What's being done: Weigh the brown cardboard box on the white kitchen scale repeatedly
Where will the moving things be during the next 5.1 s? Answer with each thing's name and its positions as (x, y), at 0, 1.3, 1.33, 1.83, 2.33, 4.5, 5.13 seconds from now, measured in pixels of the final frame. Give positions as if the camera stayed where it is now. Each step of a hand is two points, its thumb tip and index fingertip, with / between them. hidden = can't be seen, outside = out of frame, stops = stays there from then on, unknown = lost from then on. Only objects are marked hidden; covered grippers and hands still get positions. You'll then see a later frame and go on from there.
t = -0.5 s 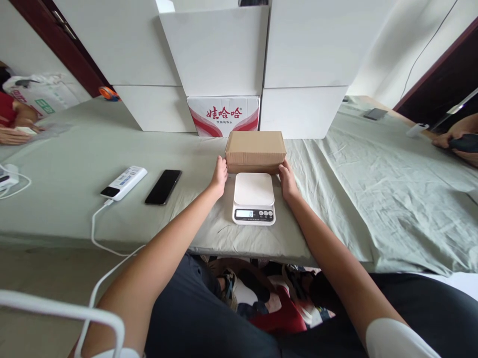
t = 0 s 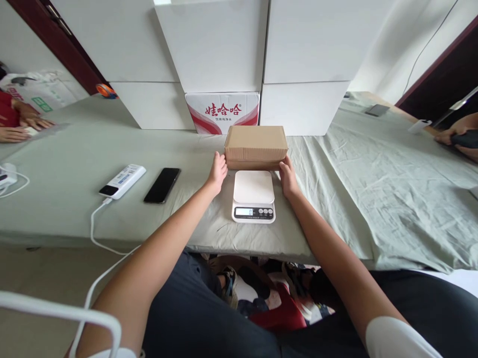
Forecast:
brown cardboard box: (256, 147) (256, 168) (256, 168) (256, 169) (257, 169) (257, 169) (254, 146)
left hand: (214, 151)/(224, 152) (197, 158)/(209, 174) (197, 158)/(209, 174) (201, 157)/(212, 172) (194, 158)/(206, 165) (210, 163)/(212, 175) (213, 154)/(223, 152)
right hand: (279, 162)/(276, 155) (296, 154)/(298, 173) (296, 154)/(298, 173) (295, 158)/(299, 171) (312, 154)/(310, 174) (295, 155)/(303, 173) (295, 157)/(287, 156)

